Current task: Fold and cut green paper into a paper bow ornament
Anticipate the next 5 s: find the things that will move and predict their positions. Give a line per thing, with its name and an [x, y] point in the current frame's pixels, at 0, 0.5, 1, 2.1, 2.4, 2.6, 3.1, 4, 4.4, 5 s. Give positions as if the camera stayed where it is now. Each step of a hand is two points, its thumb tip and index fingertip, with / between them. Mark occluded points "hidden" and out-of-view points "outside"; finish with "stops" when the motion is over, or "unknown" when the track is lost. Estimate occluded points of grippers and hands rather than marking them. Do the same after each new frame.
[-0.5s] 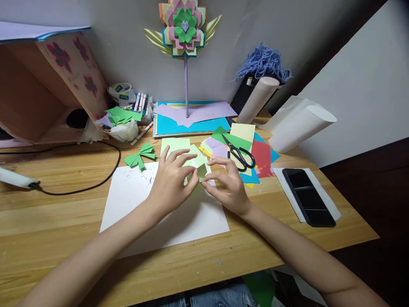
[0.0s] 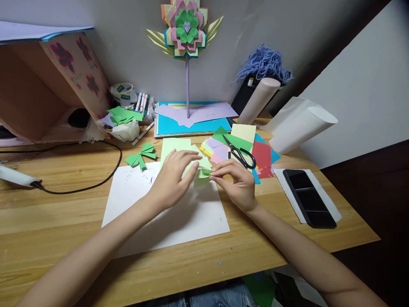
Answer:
small folded light green paper: [203, 172] [200, 161] [204, 164] [203, 165] [207, 177] [208, 179] [206, 177] [206, 186] [198, 175] [196, 172]
left hand: [198, 166]/[204, 162] [199, 165]/[193, 148] [203, 170]/[199, 165] [203, 179]/[203, 181] [203, 180]/[204, 183] [204, 179]/[205, 182] [206, 177]/[206, 173] [205, 180]/[200, 189] [205, 178]/[199, 180] [202, 174]/[198, 176]
right hand: [212, 177]/[212, 177] [215, 171]/[218, 171] [213, 172]/[217, 172] [214, 180]/[212, 179] [214, 180]/[212, 182] [214, 180]/[213, 180] [213, 178]/[214, 177] [205, 175]/[206, 177] [205, 175]/[207, 171] [201, 179]/[208, 183]

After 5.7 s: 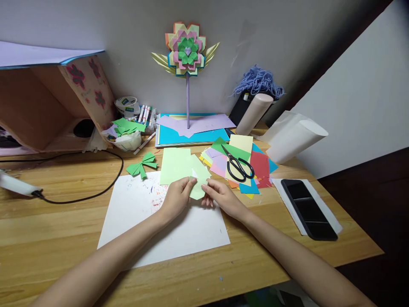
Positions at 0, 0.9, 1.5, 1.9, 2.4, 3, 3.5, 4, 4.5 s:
small folded light green paper: [198, 188] [200, 178] [202, 190] [206, 200] [201, 190] [198, 188] [200, 193] stops
left hand: [197, 179]/[191, 193] [205, 189]/[201, 186] [201, 187]/[201, 178] [204, 190]/[204, 177] [198, 182]/[197, 176] [196, 179]/[201, 183] [199, 183]/[202, 189] [200, 182]/[200, 193] [200, 181]/[195, 194]
right hand: [203, 185]/[206, 196] [203, 185]/[207, 188] [202, 187]/[212, 190] [202, 185]/[204, 190] [208, 179]/[205, 183] [207, 184]/[201, 178] [206, 185]/[202, 185] [206, 189]/[200, 188] [206, 189]/[199, 190]

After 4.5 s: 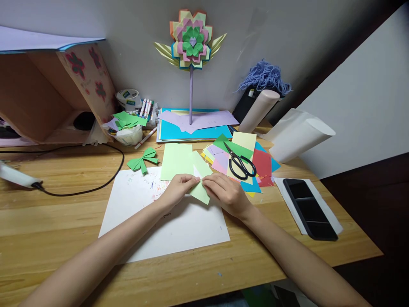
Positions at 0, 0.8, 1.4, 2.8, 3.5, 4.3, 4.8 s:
small folded light green paper: [200, 192] [203, 195] [204, 195] [203, 192] [203, 190] [207, 178] [203, 175]
left hand: [202, 178]/[196, 191] [204, 184]/[204, 191] [203, 183]/[203, 190] [204, 185]/[201, 187] [200, 184]/[206, 183] [193, 171]/[197, 169] [202, 179]/[199, 170]
right hand: [207, 186]/[201, 187] [204, 187]/[207, 187] [205, 186]/[209, 188] [207, 185]/[209, 188] [213, 182]/[208, 181] [216, 176]/[211, 175] [212, 186]/[205, 185]

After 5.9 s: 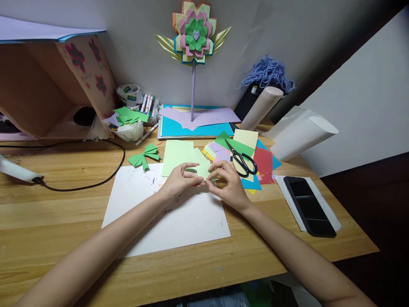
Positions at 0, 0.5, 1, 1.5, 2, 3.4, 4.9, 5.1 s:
small folded light green paper: [203, 172] [203, 172] [203, 170] [202, 171] [201, 172] [209, 180] [204, 189] [204, 188]
left hand: [205, 179]/[199, 166] [206, 182]/[199, 167] [206, 180]/[197, 167] [208, 182]/[198, 169] [206, 180]/[196, 169] [205, 180]/[203, 171] [205, 176]/[202, 184] [204, 176]/[202, 183]
right hand: [209, 181]/[208, 181] [208, 181]/[209, 182] [208, 177]/[212, 176] [207, 180]/[212, 176] [209, 176]/[214, 171] [210, 178]/[206, 170] [209, 182]/[202, 182] [209, 182]/[203, 182]

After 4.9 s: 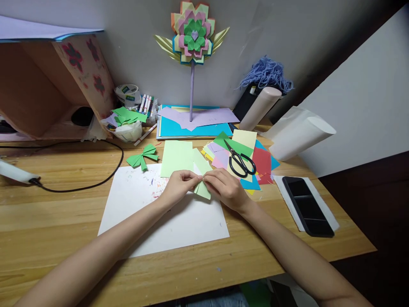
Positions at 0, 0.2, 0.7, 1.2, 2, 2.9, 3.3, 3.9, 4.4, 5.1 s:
small folded light green paper: [203, 189] [202, 189] [204, 190] [204, 193] [204, 190] [203, 183] [205, 181] [204, 169] stops
right hand: [207, 182]/[201, 182] [208, 183]/[202, 182] [206, 182]/[204, 181] [205, 187]/[210, 188] [207, 183]/[208, 183] [209, 186]/[206, 187] [207, 182]/[208, 183] [206, 175]/[208, 178] [205, 177]/[209, 184] [212, 171]/[214, 169]

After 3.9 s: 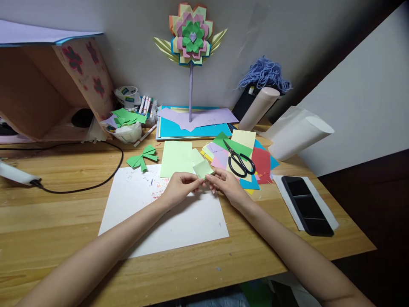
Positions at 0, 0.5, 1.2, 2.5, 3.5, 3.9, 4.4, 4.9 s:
right hand: [206, 176]/[207, 178] [204, 178]/[208, 184] [212, 171]/[213, 169] [209, 178]/[211, 174] [209, 179]/[209, 176] [210, 178]/[209, 173] [213, 175]/[210, 176] [211, 178]/[212, 181]

